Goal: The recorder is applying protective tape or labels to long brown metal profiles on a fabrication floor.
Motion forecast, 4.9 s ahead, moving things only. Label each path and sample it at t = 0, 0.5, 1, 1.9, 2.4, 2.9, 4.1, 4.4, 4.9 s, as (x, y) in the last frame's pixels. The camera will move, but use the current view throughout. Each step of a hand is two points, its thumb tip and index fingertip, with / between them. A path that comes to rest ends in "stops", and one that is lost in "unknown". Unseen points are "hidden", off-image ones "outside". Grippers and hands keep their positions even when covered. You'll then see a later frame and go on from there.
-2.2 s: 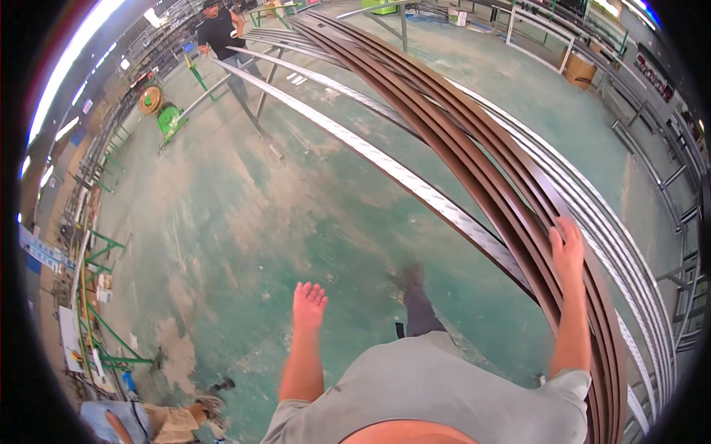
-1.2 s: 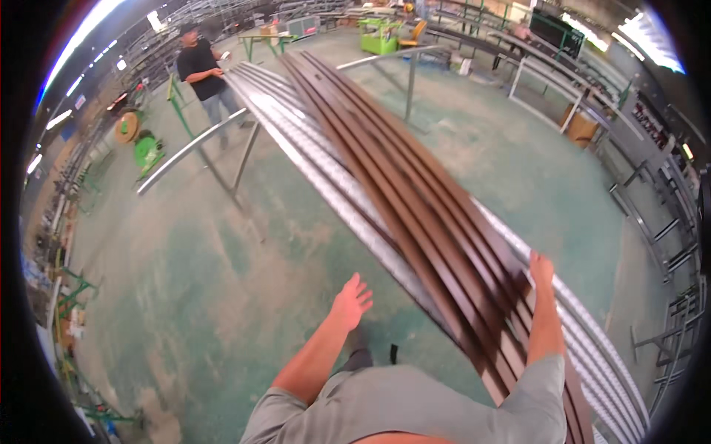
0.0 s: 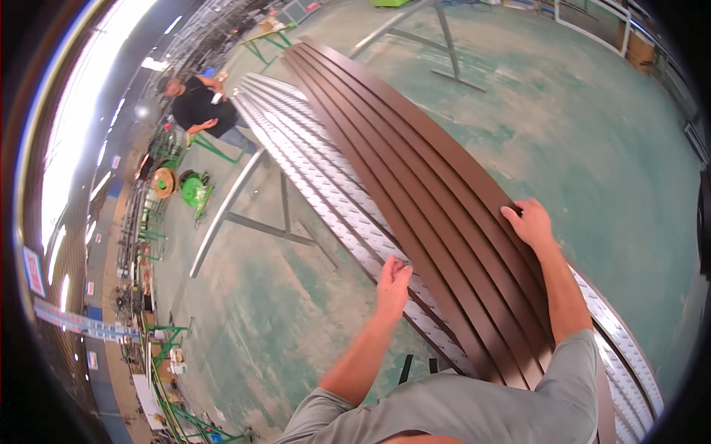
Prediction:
bundle of long brown metal profiles: (461, 239) (451, 236) (405, 261) (365, 339) (344, 370) (308, 382) (291, 388) (338, 439) outside
left hand: (408, 268)/(395, 258) (398, 234)/(413, 229) (360, 272)/(374, 267) (335, 360)/(350, 351) (316, 386)/(331, 378) (289, 392)/(298, 386) (252, 368)/(265, 362) (246, 370)/(263, 367) (274, 362)/(279, 354)
right hand: (507, 210)/(517, 207) (495, 218)/(513, 212) (452, 269)/(459, 258) (399, 346)/(405, 326) (382, 385)/(390, 364) (340, 392)/(349, 374) (318, 393)/(337, 390) (338, 428)/(359, 426) (378, 437)/(397, 437)

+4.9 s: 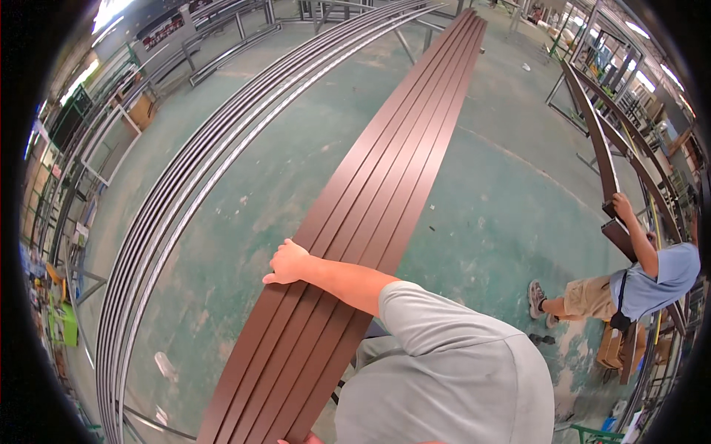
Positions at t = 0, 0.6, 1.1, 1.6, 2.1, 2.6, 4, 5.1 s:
bundle of long brown metal profiles: (339, 250) (283, 389) (269, 369) (261, 407) (252, 420) (252, 428) (315, 145) (315, 145)
left hand: (284, 436)/(279, 432) outside/(290, 434) (333, 438)/(330, 428) outside outside unknown
right hand: (271, 279)/(286, 266) (272, 275)/(282, 263) (257, 280)/(257, 266) (254, 367)/(237, 355) (225, 351)/(231, 340) (229, 345)/(235, 338) (348, 429)/(354, 414) (497, 320)/(497, 316)

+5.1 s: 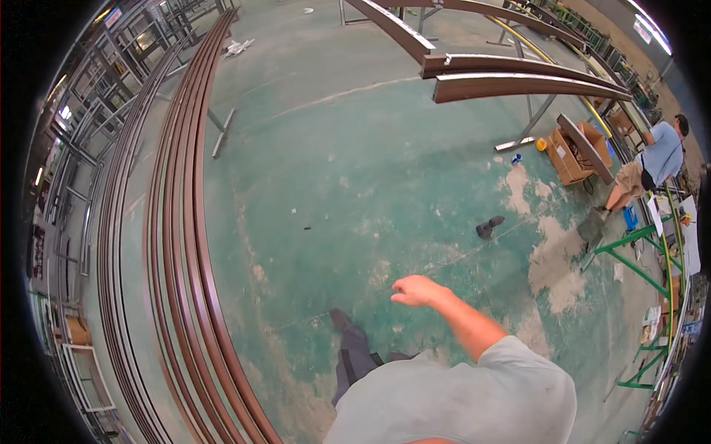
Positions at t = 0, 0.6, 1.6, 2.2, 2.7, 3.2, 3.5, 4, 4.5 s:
white protective tape strip: hidden hidden (166, 44) (204, 1) outside outside outside outside outside
right hand: (395, 300)/(396, 289) (386, 197)/(394, 200) (312, 58)/(318, 61) (331, 53)/(334, 56) (292, 15)/(294, 17) (268, 6)/(269, 8) (234, 1)/(235, 3) (230, 11)/(230, 13) (226, 10)/(226, 12)

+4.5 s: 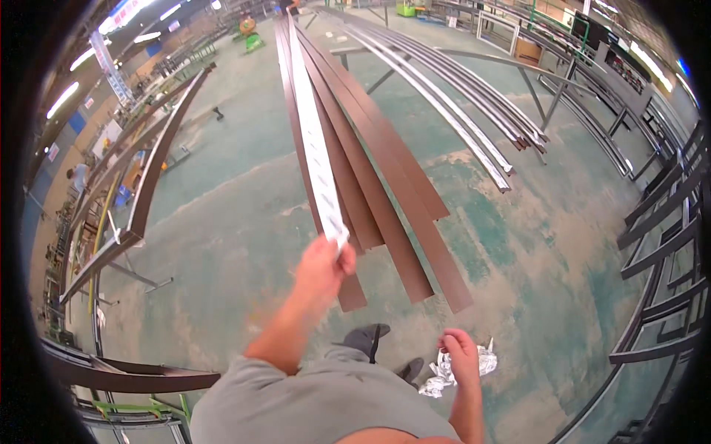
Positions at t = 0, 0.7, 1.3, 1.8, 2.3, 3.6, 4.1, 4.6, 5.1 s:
white protective tape strip: (309, 117) (311, 149) (391, 127) (390, 98) (400, 102) (392, 134) (390, 132) (394, 130) (392, 119)
single long brown metal profile: (361, 102) (361, 102) (361, 102) (361, 102) (372, 109) (373, 137) (372, 135) (376, 134) (375, 122)
left hand: (333, 239)/(344, 250) (351, 277)/(357, 285) (430, 228)/(425, 237) (427, 200)/(429, 210) (431, 207)/(431, 219) (424, 227)/(418, 235) (425, 230)/(418, 236) (421, 246)/(414, 252) (408, 217)/(404, 232)
right hand: (455, 335)/(453, 330) (358, 276)/(359, 282) (434, 224)/(435, 236) (434, 206)/(434, 215) (442, 204)/(442, 215) (433, 224)/(435, 227) (430, 229)/(434, 235) (439, 221)/(444, 222) (441, 224)/(439, 225)

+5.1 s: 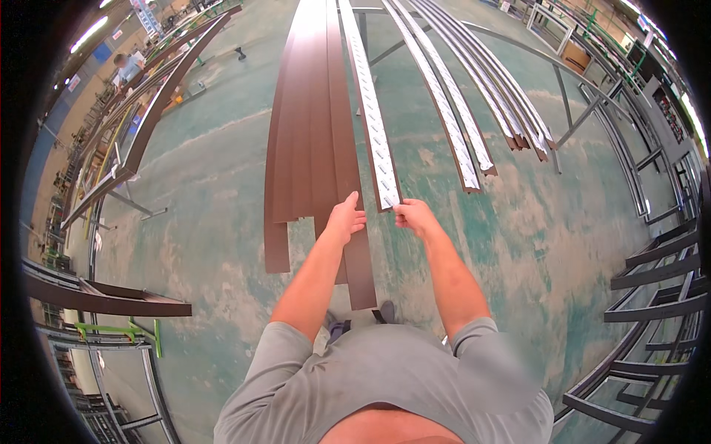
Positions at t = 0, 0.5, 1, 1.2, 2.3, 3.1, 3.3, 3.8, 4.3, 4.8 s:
white protective tape strip: (366, 87) (367, 80) (361, 92) (361, 96) (352, 77) stops
single long brown metal profile: (366, 87) (368, 80) (362, 92) (362, 96) (353, 77) stops
left hand: (357, 192)/(357, 206) (377, 181)/(378, 193) (376, 198)/(373, 200) (373, 203)/(370, 203) (369, 206)/(370, 206) (370, 209)/(372, 209) stops
right hand: (396, 208)/(395, 208) (389, 203)/(390, 203) (385, 205)/(388, 205) (383, 208)/(385, 209) (377, 201)/(374, 202) (377, 204)/(374, 205) (377, 205)/(374, 205) (377, 206)/(374, 207) stops

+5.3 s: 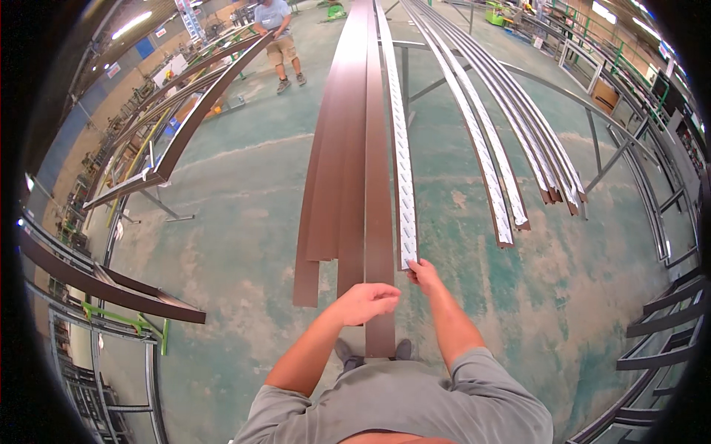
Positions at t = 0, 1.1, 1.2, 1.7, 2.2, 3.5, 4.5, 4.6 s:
white protective tape strip: (398, 114) (379, 107) (379, 104) (386, 110) (436, 100) hidden hidden hidden
single long brown metal profile: (398, 114) (379, 107) (379, 104) (386, 110) (434, 103) hidden hidden hidden
left hand: (391, 301)/(394, 296) (250, 343)/(255, 342) (243, 340)/(249, 339) (234, 358)/(239, 357) (216, 323)/(222, 323) (235, 259)/(235, 265) (249, 159)/(251, 161) (252, 147)/(253, 150)
right hand: (408, 261)/(407, 263) (417, 261)/(417, 265) (423, 261)/(423, 266) (450, 262)/(451, 265) (509, 243)/(510, 243) (300, 143)/(310, 134) (349, 53)/(357, 47) (355, 49)/(363, 44)

